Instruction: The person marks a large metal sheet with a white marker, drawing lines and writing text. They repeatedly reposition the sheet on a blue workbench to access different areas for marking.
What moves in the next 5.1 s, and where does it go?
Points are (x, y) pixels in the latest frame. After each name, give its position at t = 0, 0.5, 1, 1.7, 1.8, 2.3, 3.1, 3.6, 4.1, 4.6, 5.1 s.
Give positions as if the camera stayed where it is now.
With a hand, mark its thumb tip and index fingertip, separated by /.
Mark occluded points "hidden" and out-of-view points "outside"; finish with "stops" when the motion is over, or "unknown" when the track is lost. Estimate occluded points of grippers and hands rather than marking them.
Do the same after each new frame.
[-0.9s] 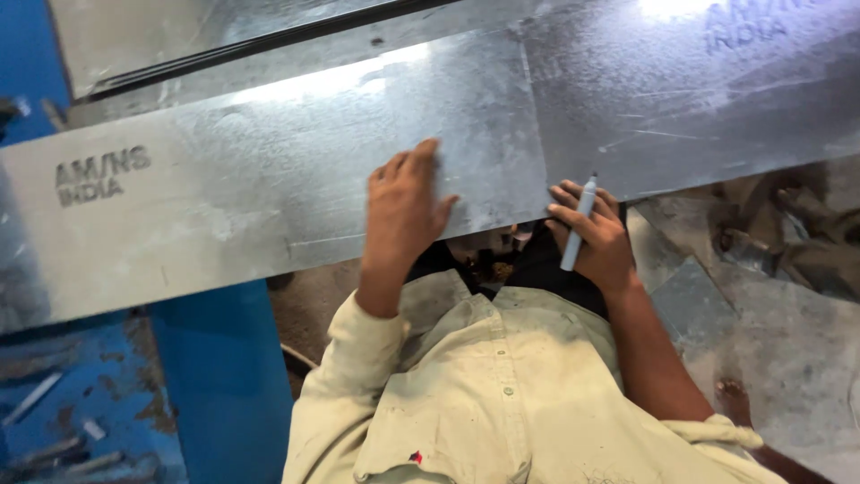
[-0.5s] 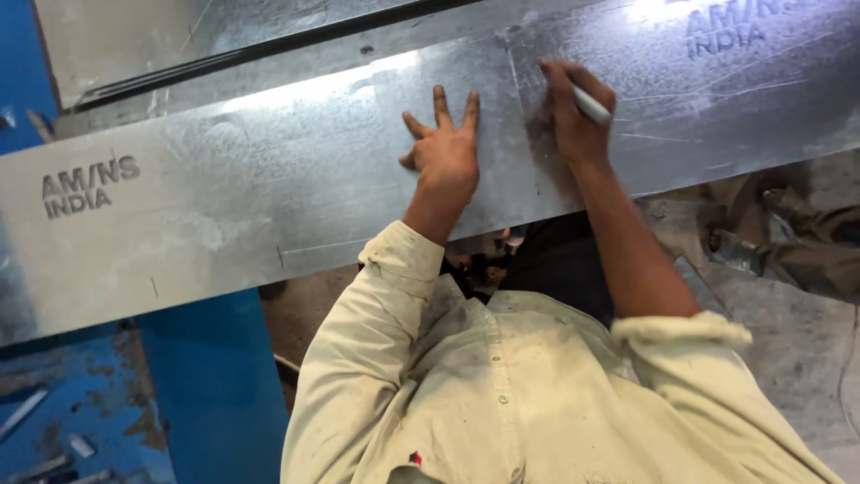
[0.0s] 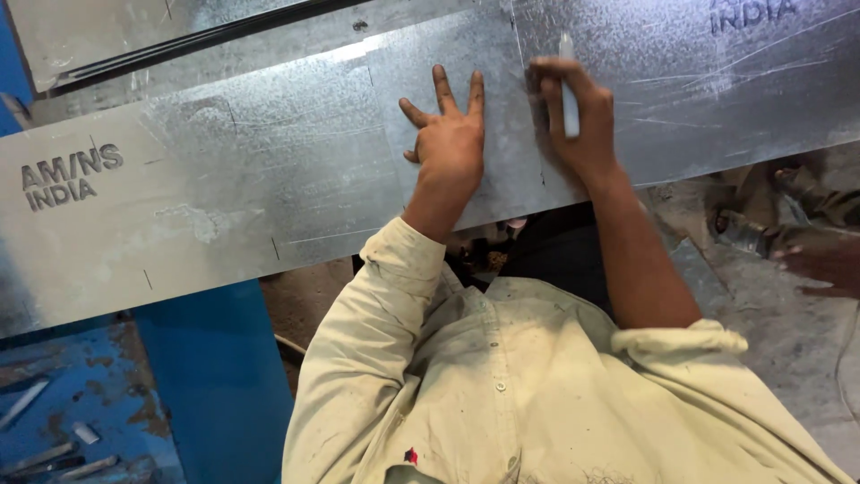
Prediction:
white marker: (568, 89) (580, 134) (599, 42) (582, 58) (588, 56) (577, 46) (577, 30) (623, 147) (610, 190) (611, 205) (690, 170)
small rectangular metal template: (454, 124) (449, 119) (473, 118) (462, 120) (463, 122) (471, 119) (467, 117) (468, 108) (463, 104) stops
left hand: (443, 156)/(478, 73) (432, 153)/(470, 64) (482, 183)/(524, 71) (466, 181)/(515, 82) (462, 170)/(515, 78) (458, 159)/(512, 76) (464, 175)/(506, 66) (464, 170)/(515, 58) (474, 174)/(512, 60) (470, 173)/(506, 58) (484, 173)/(499, 104)
right hand: (548, 76)/(539, 62) (558, 119)/(555, 99) (584, 22)/(576, 7) (565, 28)/(565, 44) (568, 27)/(567, 44) (559, 19)/(559, 33) (553, 12)/(555, 28) (602, 127)/(601, 122) (587, 167)/(589, 164) (586, 181)/(587, 183) (657, 155)/(670, 129)

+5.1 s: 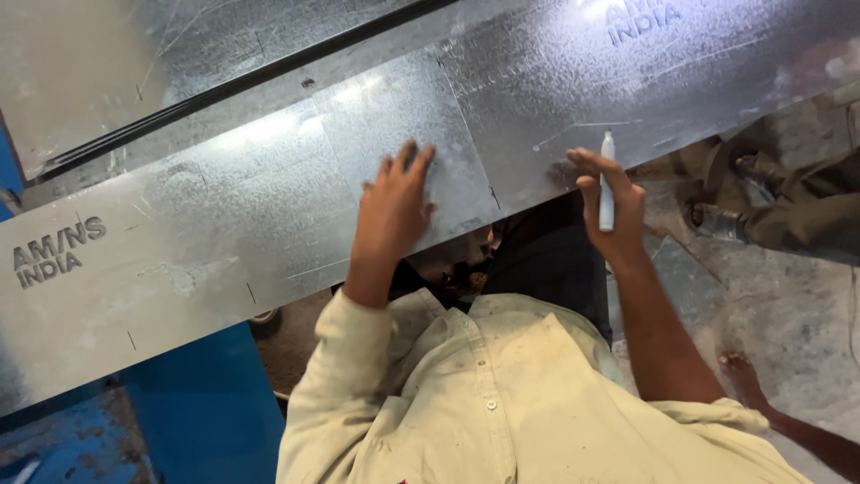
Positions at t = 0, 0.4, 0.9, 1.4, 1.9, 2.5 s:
white marker: (606, 183) (659, 154) (634, 169) (611, 183) (574, 177) (566, 190)
long metal sheet: (505, 118) (505, 118) (482, 144) (429, 142) (393, 160) (392, 170)
left hand: (429, 208)/(430, 146) (319, 299)/(341, 300) (326, 285)/(344, 289) (267, 314)/(290, 315) (235, 325)/(260, 324) (231, 334)/(251, 329)
right hand: (575, 174)/(582, 149) (625, 168)/(628, 143) (581, 157)/(559, 149) (585, 167)/(573, 155) (556, 169)/(554, 168) (545, 191)/(539, 182)

